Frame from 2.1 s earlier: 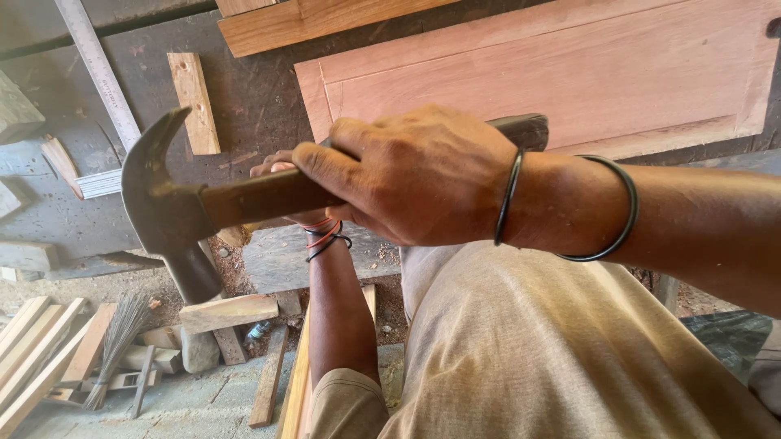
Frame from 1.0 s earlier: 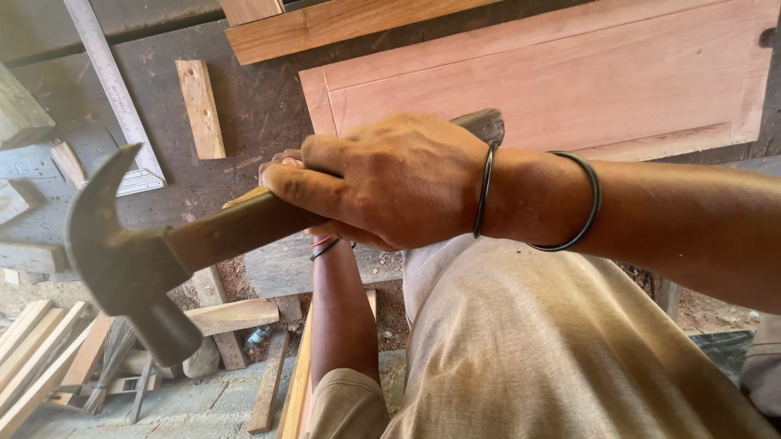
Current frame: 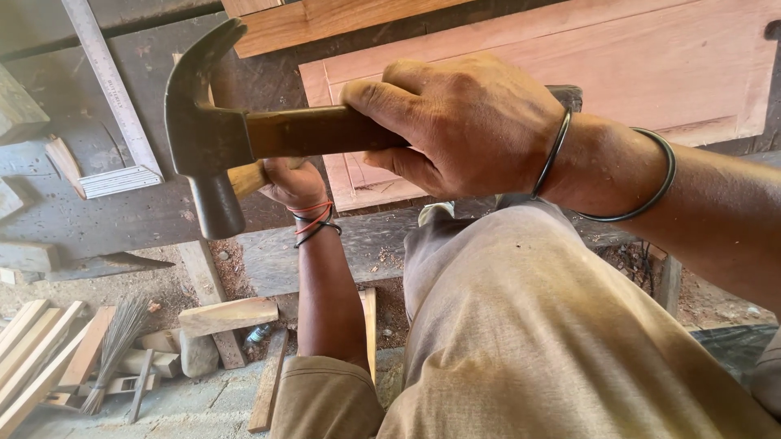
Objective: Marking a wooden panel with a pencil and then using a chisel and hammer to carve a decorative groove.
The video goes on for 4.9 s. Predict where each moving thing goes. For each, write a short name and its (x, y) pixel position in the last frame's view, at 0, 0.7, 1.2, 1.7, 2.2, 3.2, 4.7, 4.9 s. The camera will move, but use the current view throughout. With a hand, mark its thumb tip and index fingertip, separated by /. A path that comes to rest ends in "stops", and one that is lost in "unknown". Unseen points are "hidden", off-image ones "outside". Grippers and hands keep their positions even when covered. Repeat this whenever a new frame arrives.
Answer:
claw hammer with dark wooden handle: (320, 130) (326, 125) (333, 126) (324, 129) (311, 138) (271, 161) (447, 91) (447, 94)
left hand: (267, 154)/(255, 133) (267, 147)/(278, 139) (263, 151)/(261, 132) (263, 155)/(254, 133) (268, 158)/(262, 137) (284, 154)/(275, 145) (275, 146)/(283, 151) (275, 147)/(283, 152)
right hand: (375, 166)/(353, 93) (380, 163)/(360, 89) (384, 165)/(363, 92) (378, 167)/(359, 94) (365, 174)/(343, 104) (299, 178)/(284, 136) (468, 138)/(472, 82) (466, 142)/(471, 87)

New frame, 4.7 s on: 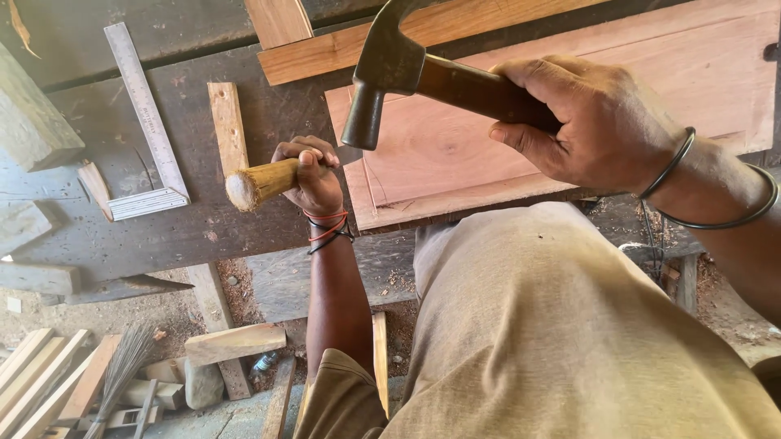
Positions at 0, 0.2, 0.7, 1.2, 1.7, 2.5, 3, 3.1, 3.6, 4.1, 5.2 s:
claw hammer with dark wooden handle: (473, 90) (474, 94) (481, 89) (480, 89) (483, 86) (483, 88) (483, 87) (484, 89) (480, 88) (480, 90) (431, 119)
wide chisel with pale wooden handle: (286, 174) (285, 175) (286, 172) (287, 172) (286, 170) (289, 167) (290, 157) (291, 155) (292, 153) (299, 144) (278, 148)
left hand: (305, 150)/(311, 156) (305, 151)/(311, 157) (306, 152)/(313, 156) (307, 153)/(314, 155) (306, 152)/(313, 154) (312, 152)/(319, 157) (313, 140)/(317, 147) (313, 138)/(317, 145) (316, 136)/(319, 145) (324, 127)/(321, 134) (325, 133)/(330, 139)
right hand: (494, 134)/(498, 81) (492, 138)/(496, 87) (496, 134)/(502, 79) (496, 134)/(502, 79) (497, 132)/(501, 74) (498, 135)/(502, 77) (498, 134)/(498, 72) (498, 135)/(499, 75) (496, 134)/(499, 76) (497, 136)/(499, 77) (454, 157)/(448, 89)

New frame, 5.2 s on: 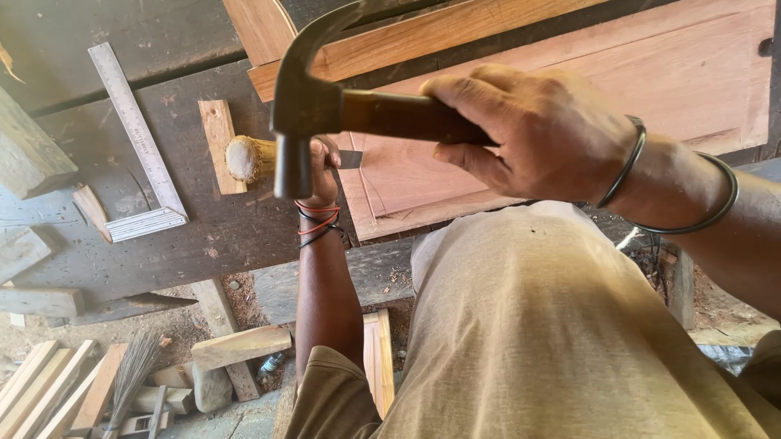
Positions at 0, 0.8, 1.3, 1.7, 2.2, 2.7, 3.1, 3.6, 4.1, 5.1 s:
claw hammer with dark wooden handle: (412, 118) (315, 160) (317, 147) (273, 157) (408, 103) (481, 143) (490, 143) (492, 145) (480, 137) (347, 162)
wide chisel with pale wooden handle: (269, 159) (270, 169) (271, 174) (272, 167) (273, 155) (286, 157) (287, 159) (286, 160) (289, 158) hidden
left hand: (315, 140)/(321, 146) (306, 157)/(319, 143) (319, 145)/(319, 133) (305, 142)/(312, 123) (309, 139)/(310, 145) (308, 138)/(310, 147) (308, 140)/(311, 149) (305, 141)/(309, 150) (311, 138)/(313, 149) (312, 163)/(312, 141)
right hand: (439, 155)/(428, 87) (353, 186)/(323, 122) (346, 174)/(321, 106) (333, 180)/(303, 110) (428, 144)/(420, 91) (494, 178)/(495, 140) (501, 180)/(506, 146) (501, 180)/(503, 144) (490, 174)/(493, 133) (386, 198)/(366, 129)

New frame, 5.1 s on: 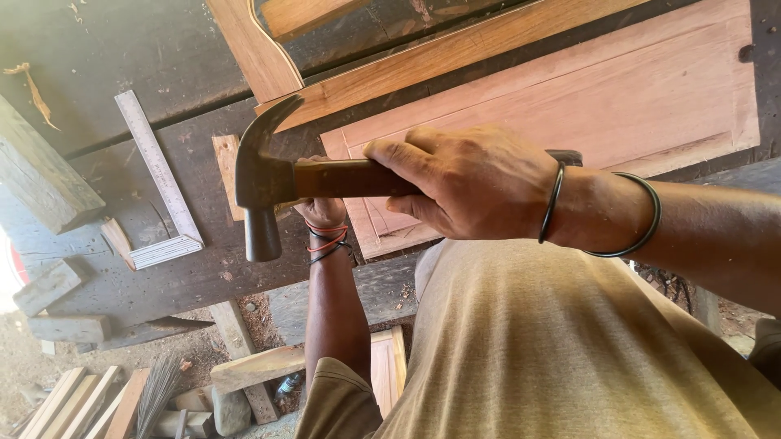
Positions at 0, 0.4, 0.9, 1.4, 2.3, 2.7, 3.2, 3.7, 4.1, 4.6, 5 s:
claw hammer with dark wooden handle: (358, 178) (345, 181) (291, 200) (334, 171) (454, 113) (456, 109) (455, 112) stops
wide chisel with pale wooden handle: hidden hidden (282, 180) (285, 173) (291, 158) (284, 161) (285, 160) (285, 160) (286, 161) (287, 162) (290, 157)
left hand: (320, 182)/(319, 162) (338, 184)/(335, 171) (339, 183)/(333, 171) (334, 176)/(334, 162) (308, 135)/(311, 140) (303, 137)/(305, 145) (303, 136)/(306, 144) (302, 137)/(305, 144) (302, 139)/(305, 145) (303, 139)/(306, 147) (304, 134)/(311, 142)
right hand: (395, 212)/(375, 147) (381, 208)/(359, 151) (353, 220)/(320, 155) (380, 192)/(355, 136) (470, 154)/(467, 97) stops

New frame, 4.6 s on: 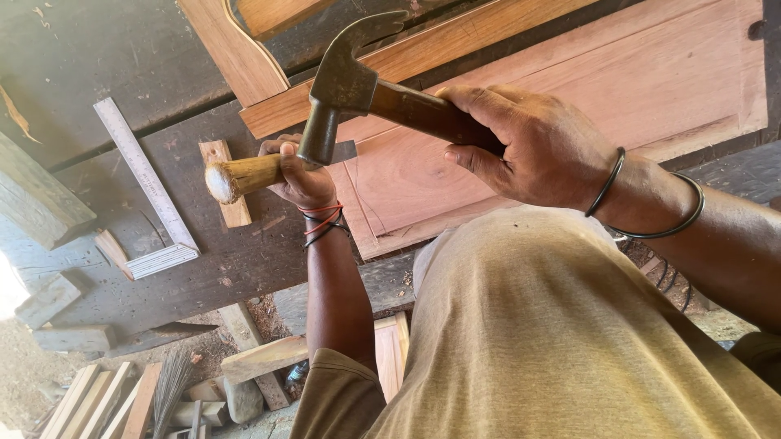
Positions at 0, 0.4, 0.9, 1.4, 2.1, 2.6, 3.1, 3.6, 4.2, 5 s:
claw hammer with dark wooden handle: (427, 115) (432, 114) (406, 132) (346, 182) (336, 169) (342, 159) (439, 111) (272, 164) (370, 164) (539, 117)
wide chisel with pale wooden handle: (272, 169) (275, 164) (262, 165) (288, 161) (290, 173) (291, 181) (287, 161) (268, 166) (246, 171) (286, 178)
left hand: (287, 145)/(291, 153) (287, 140)/(296, 148) (304, 140)/(312, 143) (314, 142)/(311, 151) (325, 146)/(320, 150) (315, 152)/(307, 141) (306, 139)/(307, 144) (308, 140)/(298, 132) (287, 143)/(292, 139) (296, 192)/(273, 184)
right hand: (447, 154)/(437, 94) (447, 155)/(439, 96) (423, 171)/(414, 106) (377, 206)/(354, 146) (364, 185)/(340, 132) (376, 180)/(352, 118) (459, 142)/(461, 84) (337, 194)/(319, 110) (408, 165)/(400, 113) (544, 128)/(545, 96)

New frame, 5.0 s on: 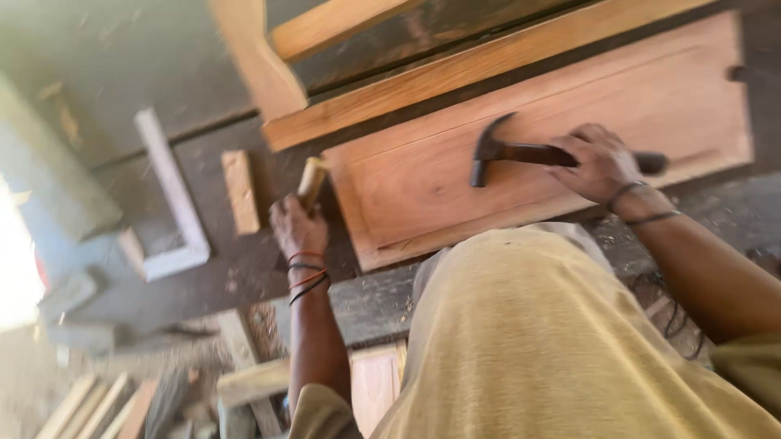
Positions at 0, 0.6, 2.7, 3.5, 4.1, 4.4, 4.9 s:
claw hammer with dark wooden handle: (543, 155) (620, 55) (620, 55) (500, 232) (507, 245) stops
wide chisel with pale wooden handle: (306, 195) (228, 305) stops
narrow chisel with frayed dark handle: hidden hidden hidden (226, 324) (223, 261) stops
left hand: (314, 209)/(293, 199) (306, 193)/(276, 179) (481, 128)/(485, 95) (241, 306)/(244, 295) (216, 240)/(237, 248) (215, 234)/(239, 248) (209, 238)/(233, 247)
right hand: (551, 172)/(553, 143) (689, 83)/(719, 60) unknown

